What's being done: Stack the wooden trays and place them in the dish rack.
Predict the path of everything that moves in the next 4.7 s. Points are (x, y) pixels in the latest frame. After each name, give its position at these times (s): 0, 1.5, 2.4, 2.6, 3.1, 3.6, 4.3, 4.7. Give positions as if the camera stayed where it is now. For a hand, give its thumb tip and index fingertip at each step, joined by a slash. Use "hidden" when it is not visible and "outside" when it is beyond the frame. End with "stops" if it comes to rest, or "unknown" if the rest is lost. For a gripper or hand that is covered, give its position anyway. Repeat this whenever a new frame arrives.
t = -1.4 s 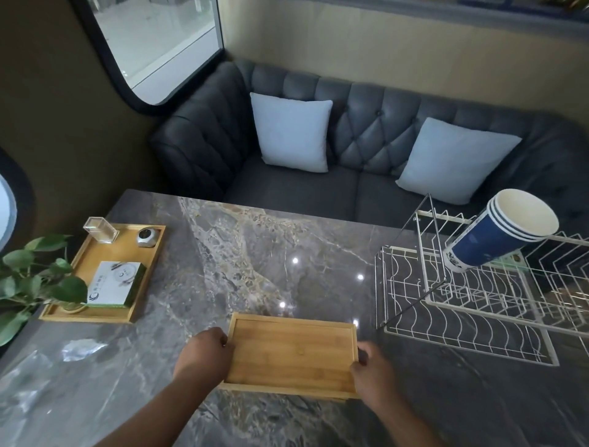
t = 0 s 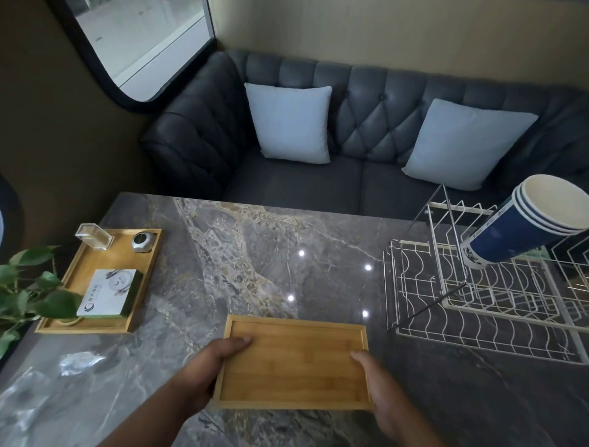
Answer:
stack of wooden trays: (294, 363) (293, 347) (282, 342) (281, 340) (262, 318) (305, 319) (306, 332) (307, 333)
left hand: (252, 341)/(258, 348) (241, 385)/(233, 314) (235, 375)/(225, 321) (235, 371)/(224, 317) (237, 327)/(241, 293) (285, 369)/(275, 288) (286, 381)/(274, 288) (289, 376)/(283, 299)
right hand: (348, 353)/(342, 360) (340, 385)/(345, 329) (289, 367)/(281, 318) (288, 370)/(284, 320) (274, 333)/(293, 277) (315, 372)/(322, 315) (319, 377)/(328, 301) (318, 379)/(330, 306)

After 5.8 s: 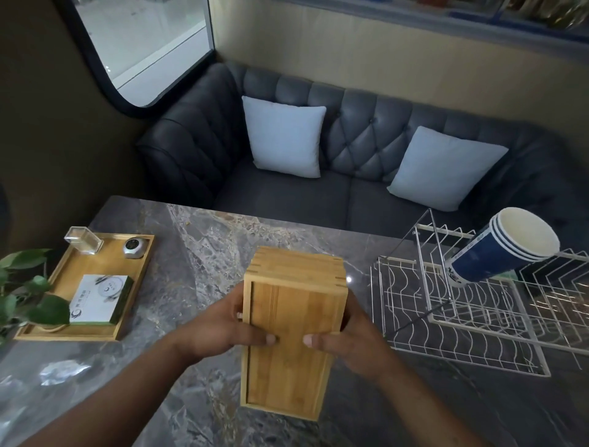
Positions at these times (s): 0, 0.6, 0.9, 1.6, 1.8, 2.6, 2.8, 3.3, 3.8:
stack of wooden trays: (292, 330) (258, 322) (262, 348) (321, 430) outside (474, 393) (468, 362) (443, 313) (438, 311)
left hand: (273, 341)/(273, 286) (234, 331)/(246, 315) (238, 351)/(252, 354) (315, 428)/(311, 428) outside (492, 411)/(464, 402) (489, 412)/(466, 411) (464, 353)/(437, 355) (456, 336)/(428, 341)
right hand: (304, 344)/(319, 293) (264, 300)/(271, 292) (259, 352)/(261, 350) outside/(324, 439) outside outside/(485, 434) (509, 414)/(478, 402) (480, 350)/(463, 346) (467, 338)/(457, 338)

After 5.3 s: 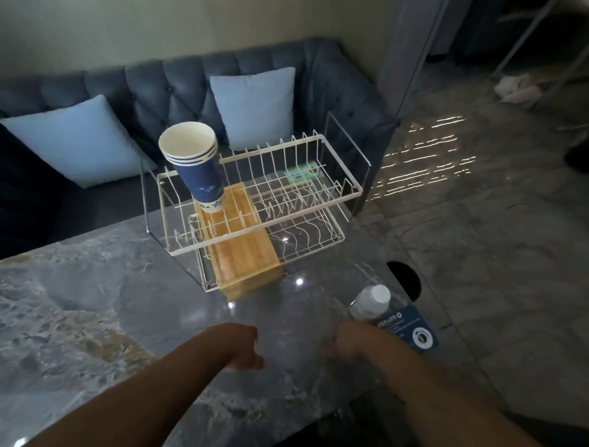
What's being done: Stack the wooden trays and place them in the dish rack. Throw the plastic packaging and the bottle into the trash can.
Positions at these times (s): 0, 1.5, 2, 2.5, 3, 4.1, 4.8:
clear plastic packaging: hidden outside outside outside outside (206, 360) (235, 358)
small clear plastic bottle: (370, 303) (206, 357) (66, 394) outside (55, 393) (249, 323) (285, 321)
left hand: (267, 360)/(255, 333) (138, 388)/(133, 367) outside outside outside (197, 363)/(194, 333) (237, 356)/(235, 329)
right hand: (328, 350)/(331, 339) (180, 371)/(191, 345) outside/(19, 390) outside outside/(17, 381) (243, 335)/(254, 307) (281, 333)/(287, 300)

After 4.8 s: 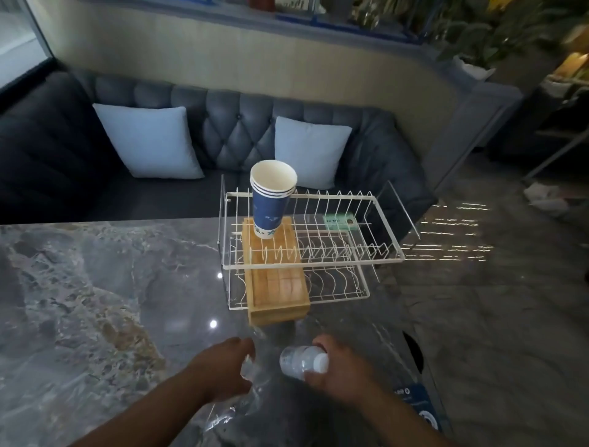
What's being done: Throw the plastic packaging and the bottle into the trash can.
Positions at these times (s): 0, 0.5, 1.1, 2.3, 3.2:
clear plastic packaging: (239, 385) (324, 357) (364, 344) (430, 319) (401, 346)
small clear plastic bottle: (303, 362) (396, 349) (424, 339) (466, 346) (427, 362)
left hand: (252, 384)/(254, 355) (339, 370)/(337, 345) (376, 335)/(370, 319) (446, 331)/(447, 317) (408, 347)/(407, 335)
right hand: (304, 374)/(313, 343) (402, 360)/(398, 334) (428, 349)/(425, 328) (464, 352)/(472, 344) (425, 366)/(433, 360)

